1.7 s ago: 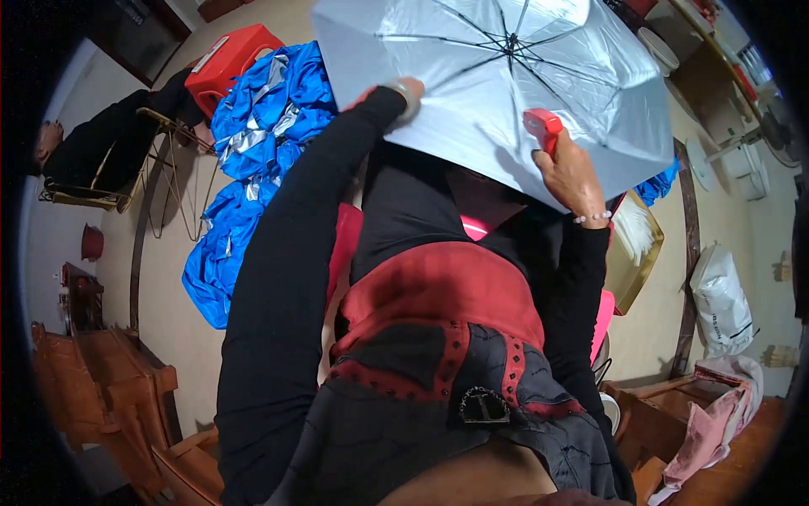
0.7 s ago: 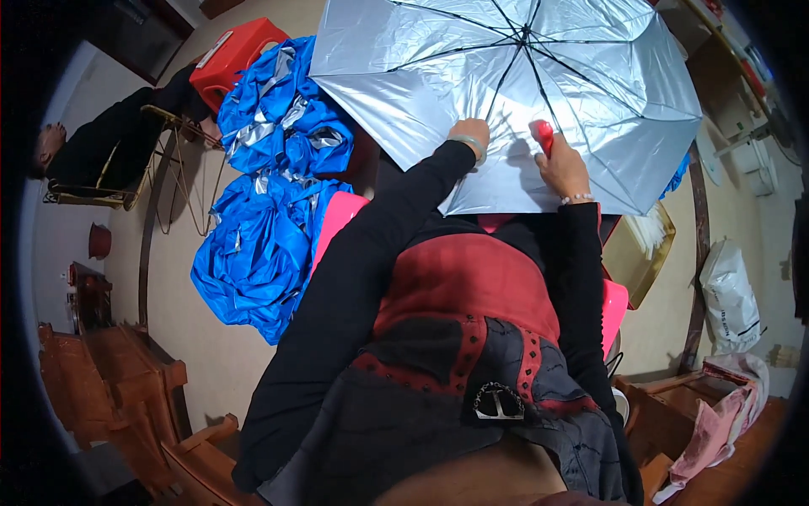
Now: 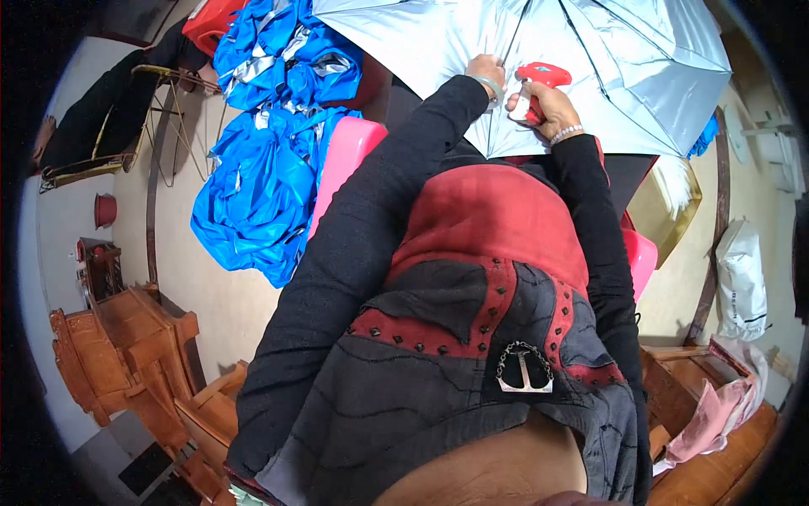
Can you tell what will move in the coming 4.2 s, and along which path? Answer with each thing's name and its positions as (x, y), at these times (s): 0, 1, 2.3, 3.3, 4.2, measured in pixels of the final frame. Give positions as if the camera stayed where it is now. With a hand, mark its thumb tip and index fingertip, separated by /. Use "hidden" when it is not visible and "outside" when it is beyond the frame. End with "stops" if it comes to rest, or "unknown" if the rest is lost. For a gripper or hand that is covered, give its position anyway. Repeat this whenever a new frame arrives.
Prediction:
open silver-lined umbrella: (544, 44) (543, 41) (533, 47) (524, 47) (513, 42)
left hand: (501, 70)/(502, 71) (501, 86)/(497, 82) (503, 81)/(494, 84) (506, 78)/(505, 86) (497, 71)/(500, 80)

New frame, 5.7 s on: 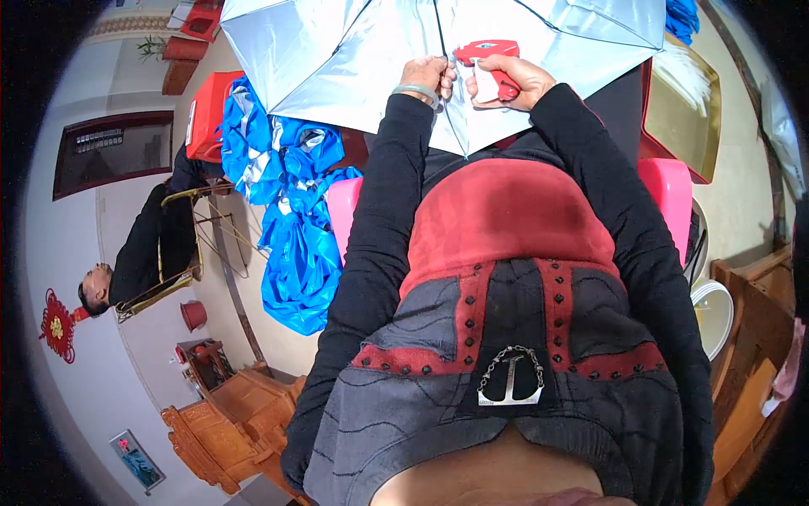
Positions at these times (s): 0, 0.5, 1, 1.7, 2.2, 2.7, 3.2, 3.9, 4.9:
open silver-lined umbrella: (442, 30) (444, 30) (448, 31) (443, 34) (446, 32) (445, 36) outside outside outside
red tagging gun: (490, 58) (492, 58) (490, 59) (489, 59) (490, 58) (487, 60) (488, 60) (488, 59) outside
left hand: (442, 61)/(452, 68) (445, 61)/(454, 67) (454, 64)/(460, 75) (447, 63)/(455, 71) (443, 62)/(452, 67) (448, 62)/(456, 70) (453, 62)/(461, 70) (467, 65)/(467, 74) (388, 56)/(383, 55)
right hand: (479, 64)/(472, 66) (480, 64)/(473, 68) (477, 68)/(471, 70) (479, 65)/(473, 68) (478, 63)/(473, 69) (476, 67)/(469, 69) (481, 68)/(471, 71) (478, 72)/(472, 76) (508, 23)/(521, 6)

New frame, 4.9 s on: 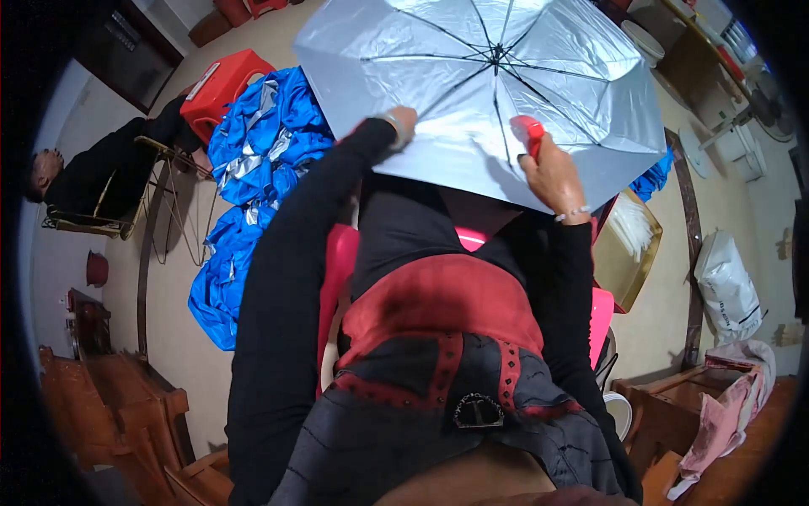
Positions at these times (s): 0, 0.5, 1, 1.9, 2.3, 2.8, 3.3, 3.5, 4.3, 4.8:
open silver-lined umbrella: (490, 78) (491, 118) (494, 127) (492, 86) (493, 79) (497, 111) (488, 131) (491, 131) (485, 134) (482, 135)
red tagging gun: (531, 132) (553, 151) (554, 163) (546, 160) (545, 163) (506, 170) (490, 161) (488, 165) (488, 172) (492, 175)
left hand: (412, 130)/(408, 127) (430, 130)/(427, 131) (468, 157)/(456, 151) (461, 164)/(454, 165) (451, 159)/(445, 159) (463, 164)/(455, 164) (460, 169)/(457, 170) (461, 172)/(458, 170) (464, 186)/(453, 172) (459, 180)/(452, 174)
right hand: (528, 157)/(543, 148) (539, 161)/(548, 158) (542, 167)/(537, 165) (533, 168)/(530, 166) (533, 169)/(530, 168) (491, 175)/(484, 173) (479, 170)/(474, 171) (477, 173)/(473, 173) (474, 173)/(471, 174) (482, 173)/(474, 173)

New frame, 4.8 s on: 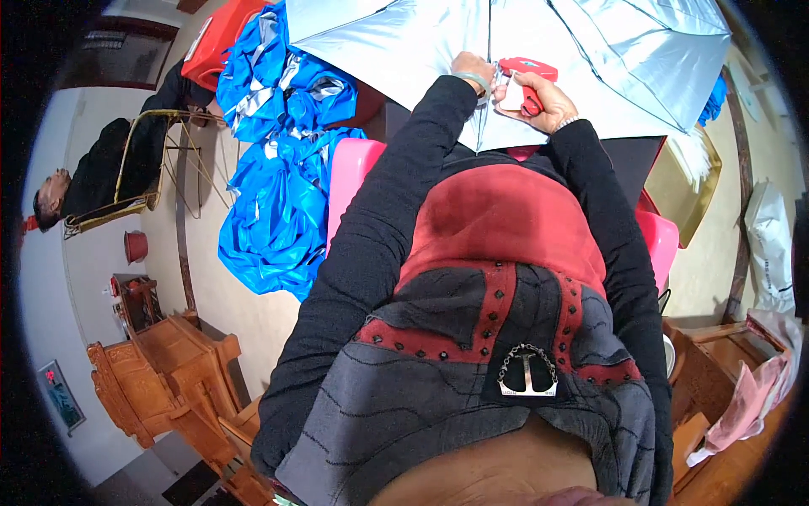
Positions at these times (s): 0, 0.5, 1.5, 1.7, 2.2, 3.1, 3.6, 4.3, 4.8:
open silver-lined umbrella: (511, 34) (508, 38) (508, 29) (501, 19) (517, 7) outside stops

